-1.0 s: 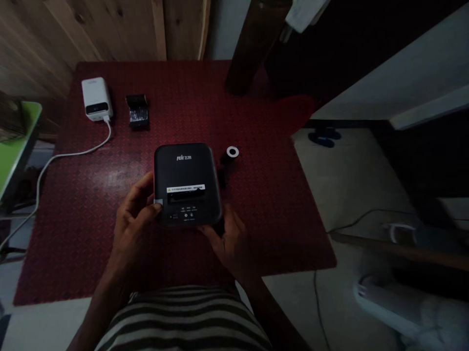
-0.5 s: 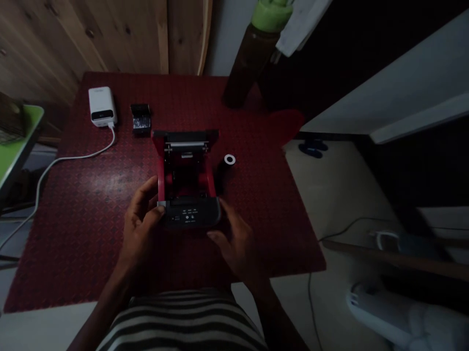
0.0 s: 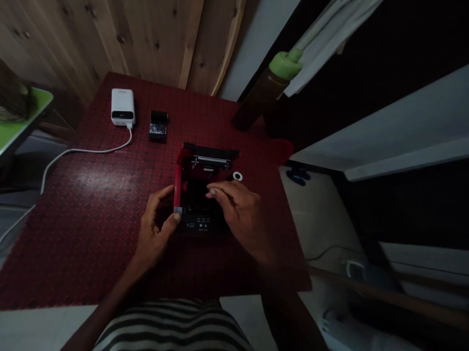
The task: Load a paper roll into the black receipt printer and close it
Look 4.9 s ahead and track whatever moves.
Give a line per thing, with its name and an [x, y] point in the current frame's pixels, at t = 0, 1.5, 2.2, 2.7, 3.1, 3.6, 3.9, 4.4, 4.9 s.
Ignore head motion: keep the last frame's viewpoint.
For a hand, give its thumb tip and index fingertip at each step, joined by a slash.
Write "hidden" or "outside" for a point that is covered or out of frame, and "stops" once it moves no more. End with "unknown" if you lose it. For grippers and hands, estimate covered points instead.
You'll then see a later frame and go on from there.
black paper roll with white end: [200, 194] [237, 226] stops
black paper roll with white end: [236, 179] [236, 179] [235, 180] [243, 188] [199, 187] [195, 188] [195, 188] [198, 188] hidden
left hand: [177, 211]/[173, 188] [178, 208]/[174, 187] [178, 209]/[175, 186] [178, 209]/[175, 188] [177, 210]/[174, 188] [177, 209]/[174, 188] [178, 210]/[174, 188] [177, 210]/[174, 190] [191, 144]/[193, 157]
right hand: [214, 185]/[203, 187] [233, 233]/[228, 214] [227, 183]/[230, 175] [237, 196]/[237, 180] [208, 192]/[197, 191] [201, 185]/[191, 190] [204, 196]/[188, 198] [206, 205]/[204, 216] [222, 210]/[208, 210]

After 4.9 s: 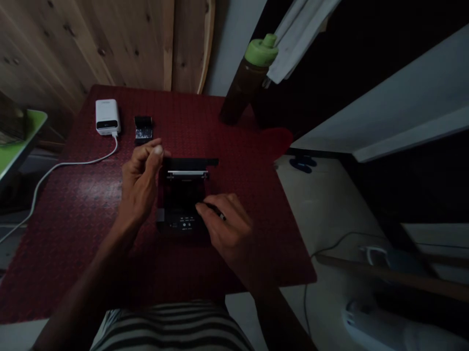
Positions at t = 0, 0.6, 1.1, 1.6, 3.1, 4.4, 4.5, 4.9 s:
black paper roll with white end: hidden hidden hidden hidden [181, 187] [221, 171] stops
left hand: [162, 145]/[171, 157] [172, 194]/[163, 176] [166, 196]/[161, 178] [164, 207]/[160, 185] [161, 209]/[159, 189] stops
right hand: [205, 208]/[192, 209] [200, 209]/[187, 211] [209, 217]/[200, 202] [219, 226]/[219, 212] [181, 190]/[177, 187] [240, 220]/[236, 217] [236, 230]/[229, 218] [221, 221]/[219, 212]

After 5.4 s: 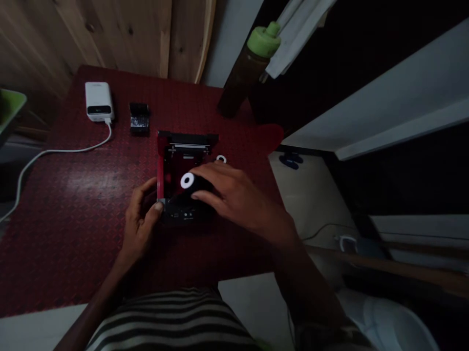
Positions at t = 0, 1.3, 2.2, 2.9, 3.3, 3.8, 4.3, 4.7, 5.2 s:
black paper roll with white end: [193, 184] [182, 183] hidden hidden hidden hidden [185, 184] [185, 184] [180, 180]
left hand: [160, 200]/[160, 179] [160, 200]/[159, 179] [168, 160]/[160, 149] [169, 185]/[161, 166] [163, 196]/[158, 175] [166, 196]/[160, 176] [163, 196]/[159, 176] [162, 197]/[159, 178] [161, 199]/[158, 180]
right hand: [194, 192]/[184, 184] [184, 192]/[183, 204] [198, 196]/[187, 197] [196, 199]/[183, 201] [221, 211]/[218, 197] [198, 221]/[198, 208] [197, 222]/[198, 210] [206, 185]/[193, 179] [180, 184]/[175, 183]

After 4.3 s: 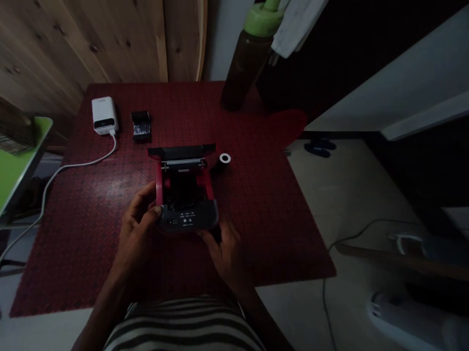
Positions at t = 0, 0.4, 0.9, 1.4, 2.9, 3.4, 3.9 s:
black paper roll with white end: [184, 191] [184, 191] [181, 185] [255, 201] [228, 213] stops
black paper roll with white end: [222, 163] [222, 163] [222, 163] [222, 163] [222, 182] [179, 182] [180, 182]
right hand: [200, 227]/[201, 215] [203, 189]/[188, 184] [181, 189]/[177, 188] [248, 206]/[252, 192] [223, 190]/[221, 168] [187, 184]/[180, 187] [187, 182]/[180, 186]

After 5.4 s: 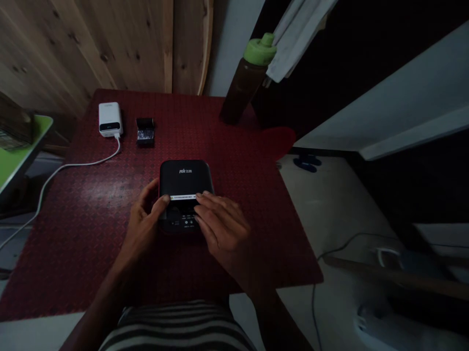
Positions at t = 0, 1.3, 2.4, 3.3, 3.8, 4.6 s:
black paper roll with white end: hidden hidden [187, 192] [181, 184] [246, 158] [220, 174]
left hand: [169, 192]/[164, 179] [162, 206]/[161, 193] [160, 208]/[164, 193] stops
right hand: [202, 211]/[191, 211] [208, 237]/[220, 209] [214, 204]/[197, 197] [184, 191]/[177, 183] [242, 161]/[249, 151] [238, 210]/[233, 203]

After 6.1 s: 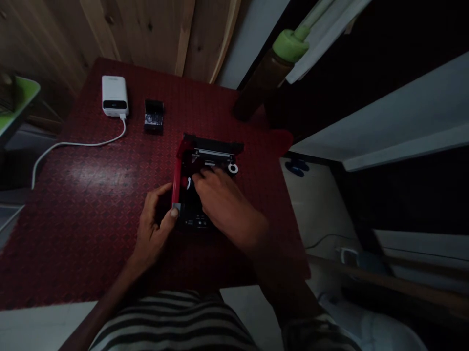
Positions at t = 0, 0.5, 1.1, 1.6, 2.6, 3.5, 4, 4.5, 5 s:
black receipt printer with hinged lid: [204, 184] [205, 186] [205, 185] [205, 189] [204, 194] [201, 195] [200, 194] [202, 186] [203, 187]
right hand: [203, 185]/[192, 187] [203, 186]/[187, 188] [199, 196]/[194, 202] [215, 201]/[212, 210] [212, 215]/[205, 218] [209, 231]/[221, 210] [210, 229]/[220, 209] [243, 214]/[237, 199] [226, 174]/[218, 173]

